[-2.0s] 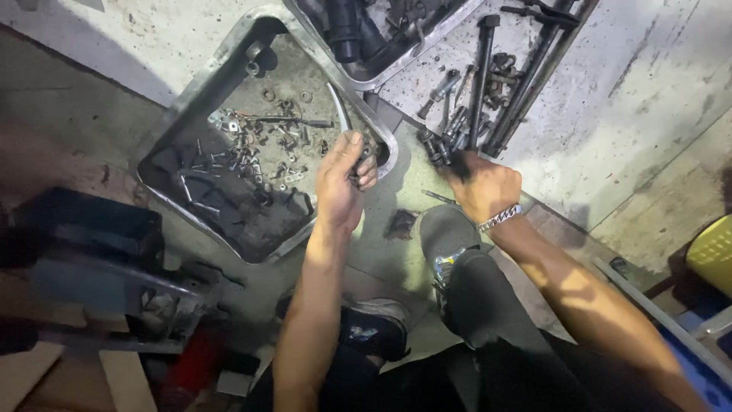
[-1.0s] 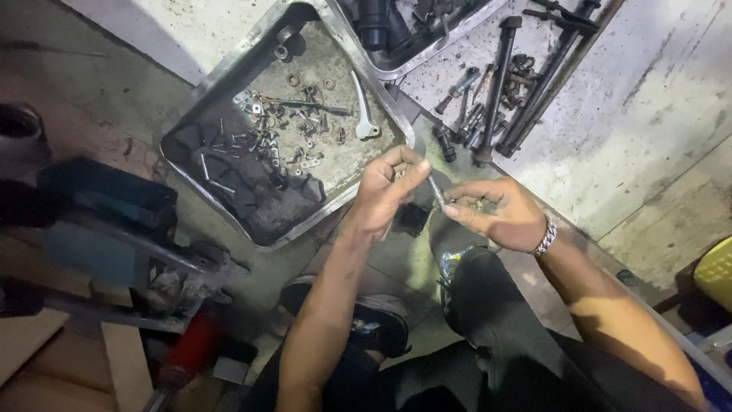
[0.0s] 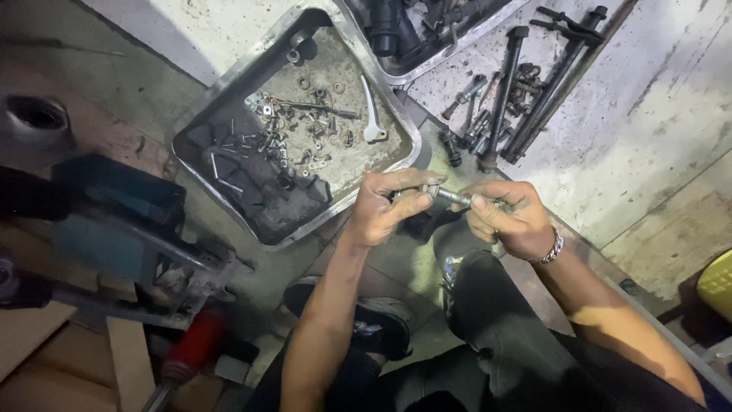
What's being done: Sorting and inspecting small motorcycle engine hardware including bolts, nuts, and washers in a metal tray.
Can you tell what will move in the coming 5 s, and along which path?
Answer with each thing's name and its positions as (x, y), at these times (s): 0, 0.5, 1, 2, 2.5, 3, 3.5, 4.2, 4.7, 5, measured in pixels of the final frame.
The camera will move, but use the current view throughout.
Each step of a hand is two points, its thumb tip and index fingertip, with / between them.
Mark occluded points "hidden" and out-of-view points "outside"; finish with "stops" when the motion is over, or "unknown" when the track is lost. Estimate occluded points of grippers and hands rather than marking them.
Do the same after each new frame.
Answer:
slim silver bolt: (451, 197) (451, 184) (457, 188) (474, 196) (484, 195) (490, 194) (518, 156) stops
handful of bolts and nuts: (503, 206) hidden hidden hidden hidden (541, 210) hidden hidden hidden hidden
small bunch of nuts and washers: (396, 195) (389, 180) (403, 191) (427, 193) (439, 192) (444, 192) hidden hidden hidden hidden
left hand: (440, 195)/(444, 177) (438, 171)/(432, 169) (431, 180)/(431, 171) (469, 203)/(454, 184) (472, 187)/(454, 199) (481, 196)/(478, 185) (467, 136)/(456, 131) (457, 140)/(446, 143) (478, 162)/(468, 163) (484, 160)/(470, 156)
right hand: (474, 195)/(457, 195) (466, 197)/(470, 184) (485, 184)/(479, 208) (490, 195)/(485, 207) (500, 190)/(493, 203) (507, 192)/(499, 205) (528, 165)/(522, 172) (524, 163)/(514, 168) stops

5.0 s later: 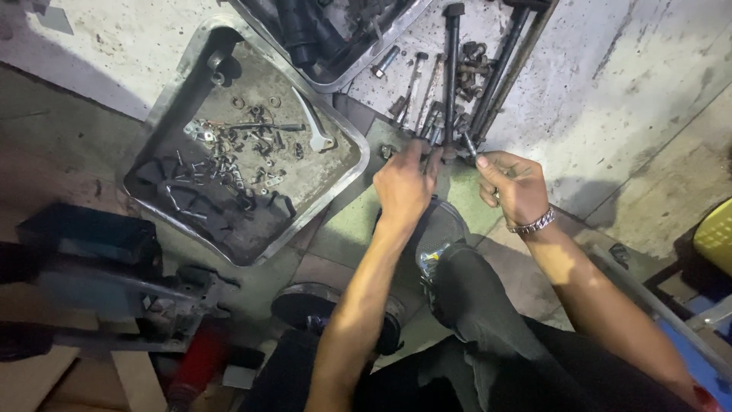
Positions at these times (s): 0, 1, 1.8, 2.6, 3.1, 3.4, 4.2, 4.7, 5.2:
slim silver bolt: (470, 145) (442, 185) (431, 188) (434, 190) (456, 131) (459, 115) (480, 160) hidden hidden
handful of bolts and nuts: hidden (490, 187) (484, 193) (482, 194) hidden hidden (479, 151) stops
small bunch of nuts and washers: hidden (401, 191) hidden (394, 195) (400, 185) hidden hidden (416, 150) (415, 155)
left hand: (440, 155)/(426, 153) (424, 188)/(415, 178) (411, 171)/(408, 208) (420, 185)/(413, 187) (399, 164)/(416, 168) (416, 147)/(423, 145) (428, 112)/(428, 118) (417, 115)/(429, 127) (405, 123)/(439, 135)
right hand: (479, 156)/(475, 161) (458, 183)/(455, 180) (447, 194)/(452, 186) (444, 191)/(445, 186) (474, 144)/(473, 145) (473, 127)/(473, 130) (491, 126)/(457, 122) (498, 125)/(454, 112) (500, 126)/(457, 120)

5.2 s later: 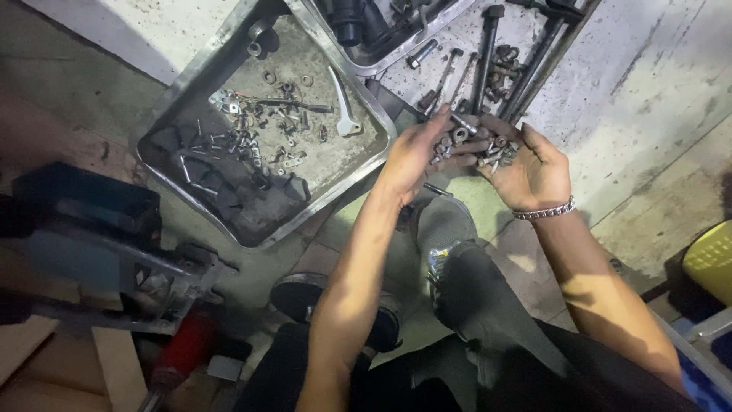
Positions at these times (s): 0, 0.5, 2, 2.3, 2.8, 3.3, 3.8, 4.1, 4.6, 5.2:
handful of bolts and nuts: (499, 151) hidden (390, 156) (389, 154) (389, 153) (398, 152) (398, 153) (398, 151) (397, 150) (389, 155)
small silver screw: hidden hidden hidden hidden hidden (232, 153) (239, 179) (213, 172) hidden hidden
left hand: (449, 107)/(474, 125) (506, 168)/(516, 148) (253, 170)/(234, 154) (248, 154)/(227, 134) (237, 148)/(225, 138) (233, 151)/(239, 143) (247, 175)/(249, 181) (222, 172)/(224, 174) (273, 121)/(268, 109) (263, 102)/(259, 91)
right hand: (526, 127)/(485, 117) (506, 112)/(477, 111) (383, 118)/(366, 141) (383, 118)/(363, 141) (384, 118)/(365, 139) (391, 117)/(370, 138) (390, 116)/(370, 139) (389, 116)/(369, 139) (388, 117)/(368, 139) (381, 119)/(365, 142)

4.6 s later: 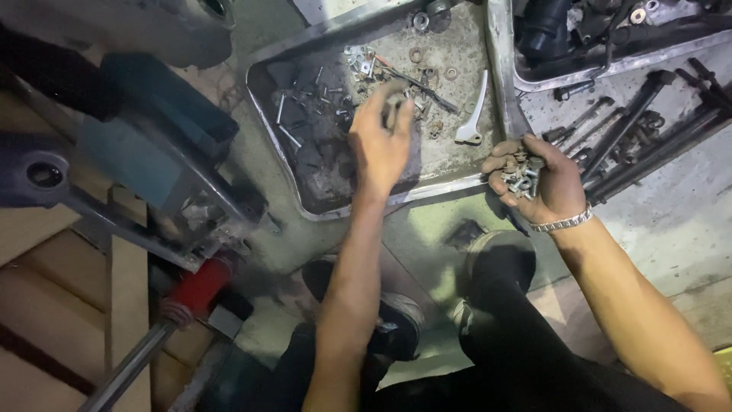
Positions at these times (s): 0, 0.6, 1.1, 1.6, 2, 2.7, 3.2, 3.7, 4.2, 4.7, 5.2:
flanged metal bushing: (420, 21) (420, 21) (420, 21) (420, 21) (421, 24) (380, 49) (382, 74) stops
left hand: (413, 98)/(411, 84) (419, 76)/(413, 63) (386, 104)/(387, 82) (423, 65)/(406, 42) (437, 36)/(415, 13) (399, 34)/(398, 29) (299, 113)/(301, 94) (268, 139)/(267, 136) (329, 159)/(320, 143) (327, 157)/(321, 149) (330, 154)/(315, 147)
right hand: (527, 138)/(494, 151) (527, 139)/(501, 154) (527, 140)/(492, 153) (526, 139)/(499, 156) (526, 139)/(499, 156) (527, 140)/(500, 158) (528, 140)/(493, 154) (525, 140)/(499, 161) (524, 140)/(505, 163) (524, 140)/(496, 159) (522, 140)/(496, 159)

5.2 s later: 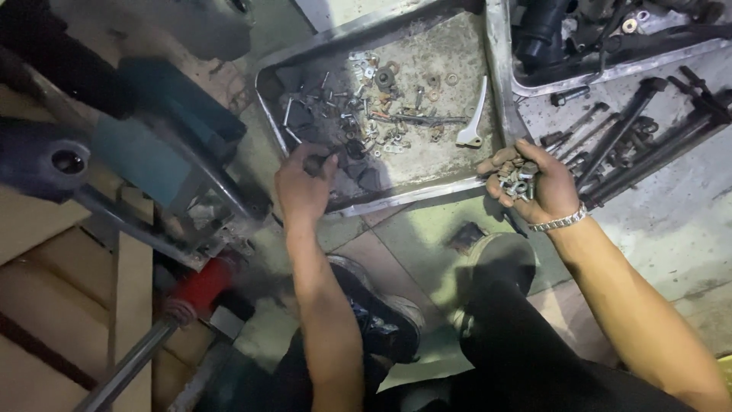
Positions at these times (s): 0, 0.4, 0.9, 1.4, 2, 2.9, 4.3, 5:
flanged metal bushing: (384, 78) (384, 78) (384, 78) (384, 82) (417, 148) (405, 167) (477, 167) (514, 177)
handful of bolts and nuts: (517, 180) (518, 179) (517, 178) (517, 179) (515, 181) (510, 207) (532, 264) (533, 263)
left hand: (333, 154)/(318, 147) (333, 156)/(322, 150) (382, 106)/(367, 93) (401, 82)/(369, 81) (409, 142)/(403, 163) (425, 168)/(407, 163) (500, 171)/(487, 156) (505, 158)/(516, 185)
right hand: (519, 142)/(494, 161) (522, 142)/(496, 161) (520, 141)/(495, 160) (519, 143)/(501, 161) (518, 145)/(492, 163) (509, 172)/(481, 192) (522, 229)/(517, 253) (525, 231)/(517, 256)

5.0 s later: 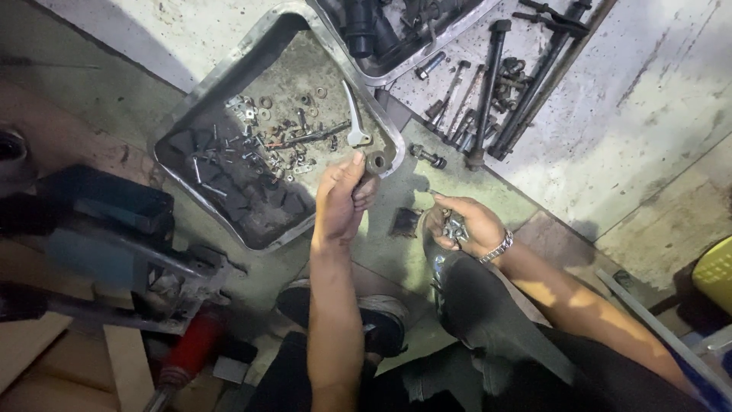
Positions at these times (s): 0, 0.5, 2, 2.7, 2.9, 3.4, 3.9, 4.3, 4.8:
flanged metal bushing: (375, 164) (384, 179) (389, 182) (390, 175) (390, 172) (383, 175) (381, 177) (379, 167) (377, 166)
left hand: (360, 150)/(381, 170) (369, 160)/(391, 188) (390, 188)/(396, 165) (380, 174)/(398, 167) (379, 166)/(391, 175) (368, 163)/(383, 178) (370, 167)/(387, 173) (370, 152)/(396, 158) (364, 149)/(398, 152)

